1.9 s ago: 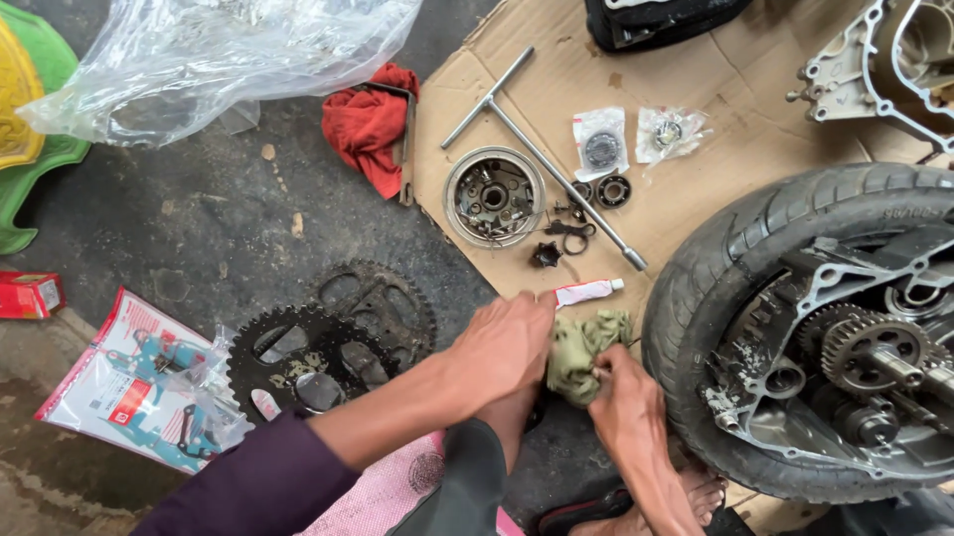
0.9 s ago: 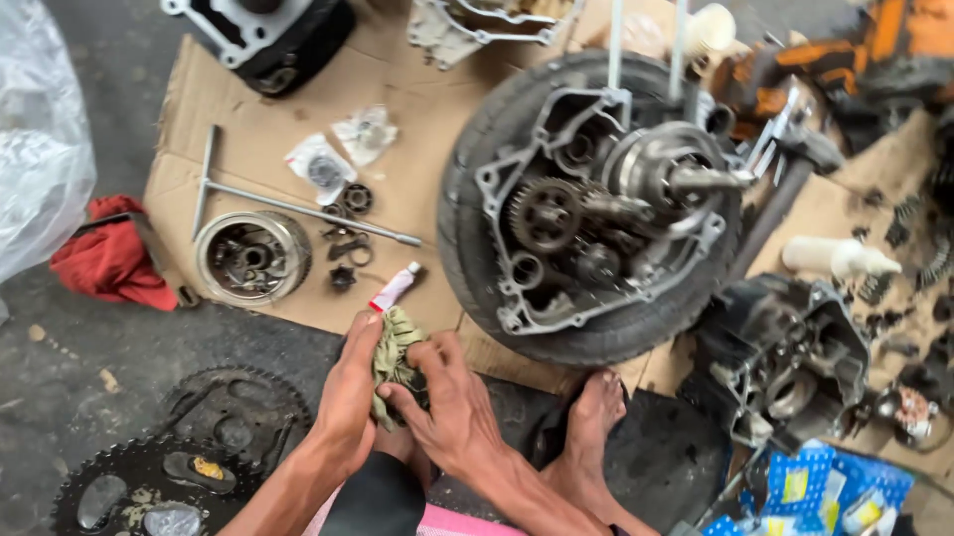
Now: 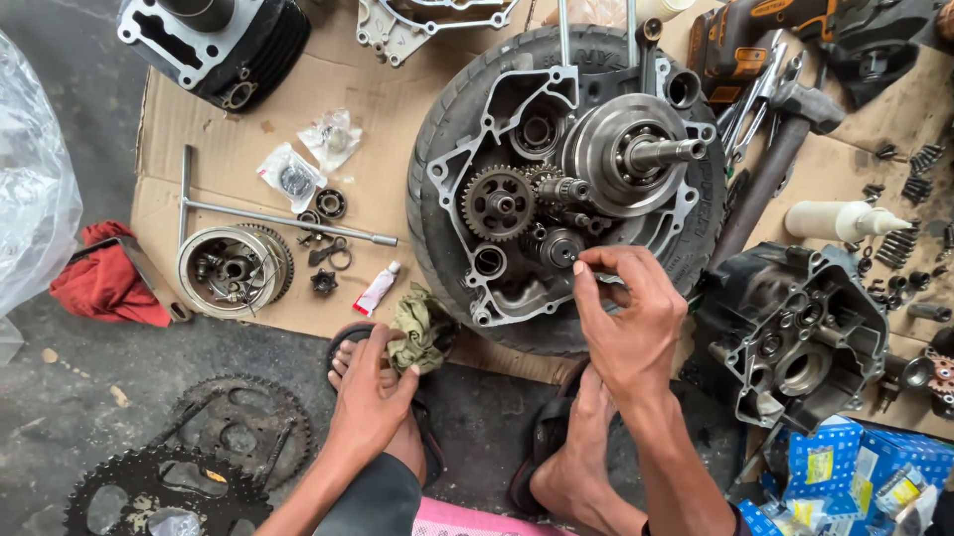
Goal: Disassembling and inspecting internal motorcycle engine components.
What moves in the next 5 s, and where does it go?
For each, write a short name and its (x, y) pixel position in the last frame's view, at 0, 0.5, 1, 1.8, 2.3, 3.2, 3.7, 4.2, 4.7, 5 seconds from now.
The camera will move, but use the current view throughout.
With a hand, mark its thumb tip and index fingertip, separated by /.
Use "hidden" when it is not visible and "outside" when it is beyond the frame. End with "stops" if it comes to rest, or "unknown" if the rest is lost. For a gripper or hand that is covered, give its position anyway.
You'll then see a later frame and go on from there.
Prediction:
left hand: (413, 369)/(399, 336) (408, 372)/(393, 341) (407, 373)/(395, 344) (411, 371)/(394, 335) (415, 370)/(400, 335) (358, 427)/(373, 378) (478, 483)/(492, 433) (495, 469)/(503, 424) (488, 456)/(498, 408) (488, 452)/(498, 407)
right hand: (583, 264)/(586, 255) (574, 262)/(581, 253) (578, 260)/(582, 249) (583, 270)/(571, 243) (576, 269)/(566, 247) (566, 279)/(556, 264) (613, 257)/(583, 241) (592, 261)/(587, 241) (595, 265)/(566, 236) (583, 261)/(568, 240)

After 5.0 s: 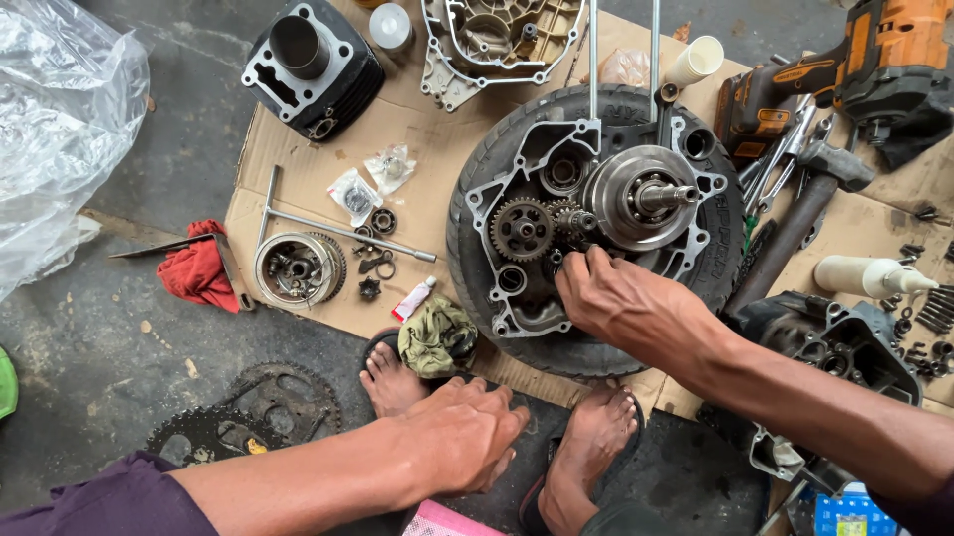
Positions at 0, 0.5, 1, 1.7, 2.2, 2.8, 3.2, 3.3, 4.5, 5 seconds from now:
olive-green and yellow rag: (437, 337) (437, 337) (437, 337) (437, 337) (437, 337) (437, 337) hidden hidden (469, 425) (458, 401)
small metal pin: hidden hidden (623, 283) (628, 297) (630, 300) (632, 304) (633, 306) (622, 309) hidden hidden
left hand: (502, 461)/(516, 422) (505, 450)/(515, 409) (500, 448)/(510, 406) (498, 439)/(506, 399) (523, 401)/(520, 371) (532, 358)/(515, 337) (368, 257)/(467, 278) (386, 277)/(470, 287) (489, 349)/(527, 405) (474, 342)/(488, 357)
right hand: (606, 288)/(593, 268) (636, 269)/(590, 248) (626, 308)/(592, 280) (604, 287)/(608, 273) (546, 280)/(593, 252) (551, 295)/(593, 261) (648, 289)/(629, 287) (640, 294)/(626, 287) (488, 407)/(486, 397) (503, 432)/(479, 387)

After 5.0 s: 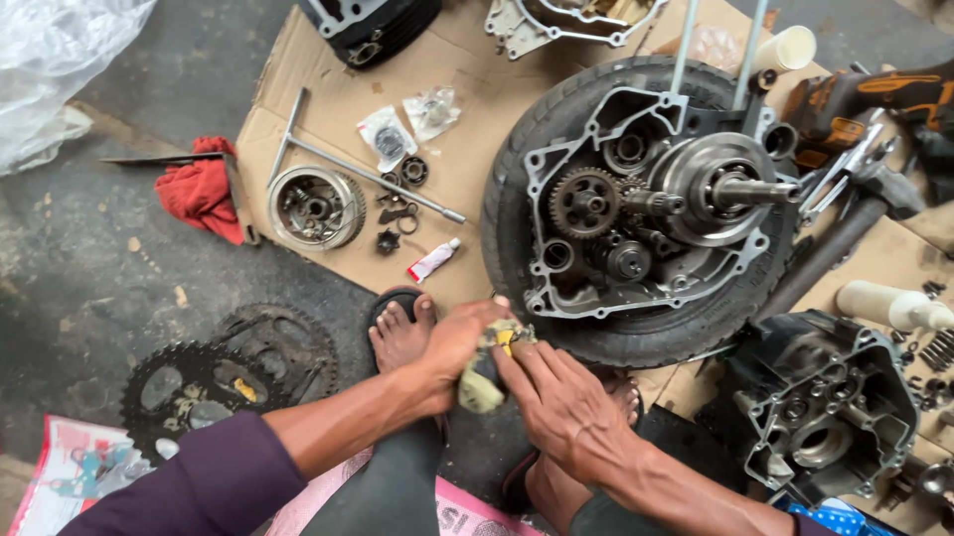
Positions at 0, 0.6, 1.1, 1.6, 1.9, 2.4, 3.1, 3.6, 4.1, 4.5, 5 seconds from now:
olive-green and yellow rag: (489, 365) (510, 385) (498, 352) (509, 341) (495, 323) (451, 349) stops
small red and white tube: (434, 261) (462, 251) (473, 264) (424, 291) stops
left hand: (505, 305)/(517, 323) (468, 286)/(454, 263) (484, 280)/(467, 273) (485, 317)/(492, 336) (486, 298)/(479, 300) (480, 304)/(470, 258) (658, 263)/(663, 156) (564, 270)/(553, 241) (562, 253)/(540, 243) (552, 251)/(527, 242) (577, 511)/(563, 485)
right hand: (529, 401)/(511, 353) (543, 427)/(548, 413) (557, 391)/(537, 375) (513, 410)/(510, 386) (512, 384)/(509, 373) outside/(907, 532) (900, 316)/(872, 317) outside (907, 372)/(920, 352) (698, 372)/(711, 360) (686, 364)/(674, 344)

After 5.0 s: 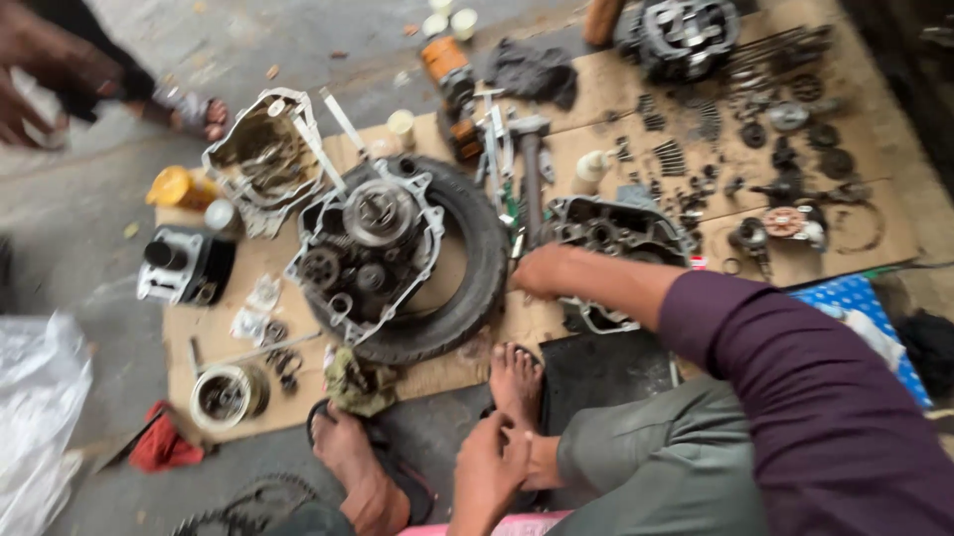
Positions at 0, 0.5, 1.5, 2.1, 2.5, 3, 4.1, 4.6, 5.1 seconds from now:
olive-green and yellow rag: (359, 381) (359, 381) (359, 381) (359, 381) (375, 386) (435, 398) (440, 394) (396, 400) (388, 396)
left hand: (523, 430)/(507, 422) (544, 422)/(528, 406) (535, 416)/(517, 384) (487, 405)/(481, 398) (410, 381)/(390, 366) (474, 406)/(472, 405) (431, 392)/(449, 380) (376, 418)/(360, 415) (368, 375)/(356, 372)
right hand: (550, 293)/(537, 288) (541, 263)/(543, 251) (540, 285)/(536, 272) (538, 299)/(543, 287) (524, 335)/(506, 330) (462, 381)/(466, 385) (467, 410)/(459, 394) (422, 403)/(413, 388) (425, 404)/(400, 397)

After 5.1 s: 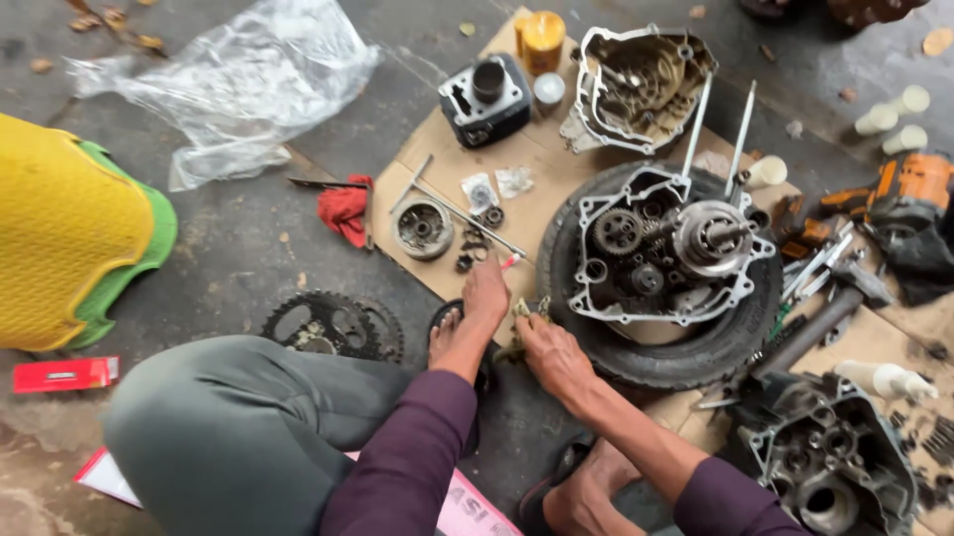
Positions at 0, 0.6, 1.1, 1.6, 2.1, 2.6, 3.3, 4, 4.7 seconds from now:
olive-green and yellow rag: (525, 320) (491, 301) stops
small red and white tube: (505, 262) (616, 303) (716, 371) (698, 342) (567, 317) (497, 303) (469, 310) (405, 316) (405, 316)
pair of dark chain sprockets: (331, 328) (331, 328) (331, 328) (331, 328) (331, 328) (331, 328) (331, 328) (276, 284) (224, 249)
red-edged gasket kit packet: (104, 476) (104, 476) (104, 476) (104, 476) (104, 476) (104, 476) (104, 476) (104, 476) (125, 470)
long steel axle bolt: hidden hidden hidden hidden (282, 475) (290, 425) (324, 363) (332, 392) (289, 361)
small clear plastic bag: hidden hidden hidden hidden (308, 373) (308, 373) (341, 364) (308, 356) (241, 337)
left hand: (499, 280)/(493, 268) (568, 296)/(581, 289) (674, 371)/(673, 362) (703, 357)/(693, 356) (120, 396)/(104, 400) (308, 403)/(280, 424) (341, 355)/(333, 360) (361, 366)/(337, 375) (300, 423)/(252, 430)
right hand: (533, 351)/(523, 327) (681, 209)/(647, 273) (716, 299)/(728, 356) (719, 302)/(705, 317) (586, 272)/(577, 256) (548, 280)/(536, 250) (490, 288)/(489, 290) (385, 239)/(383, 243) (603, 320)/(593, 286)

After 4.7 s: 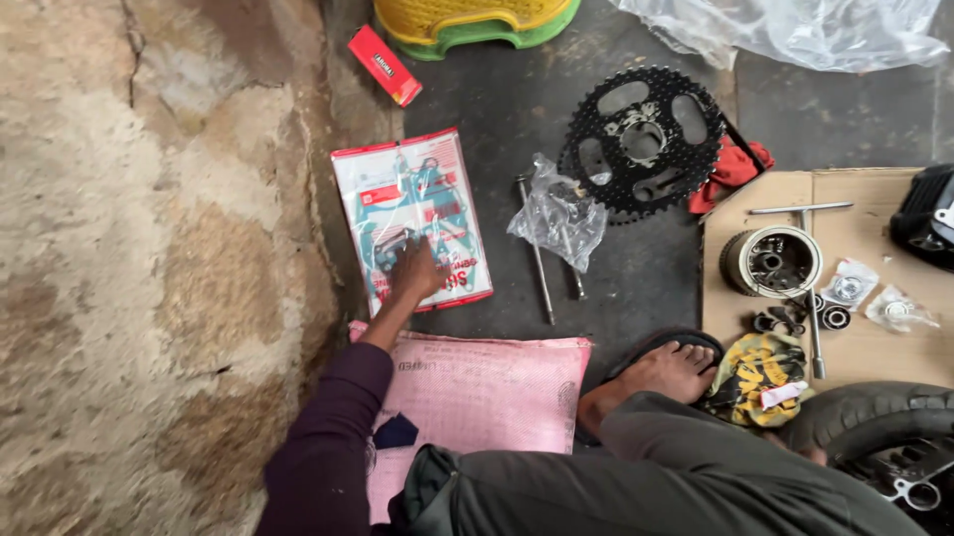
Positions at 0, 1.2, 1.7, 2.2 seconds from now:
red-edged gasket kit packet: (411, 222) (406, 206) (383, 301) hidden
left hand: (444, 261)/(414, 229) (434, 242)/(423, 243) (410, 264)/(398, 283) outside

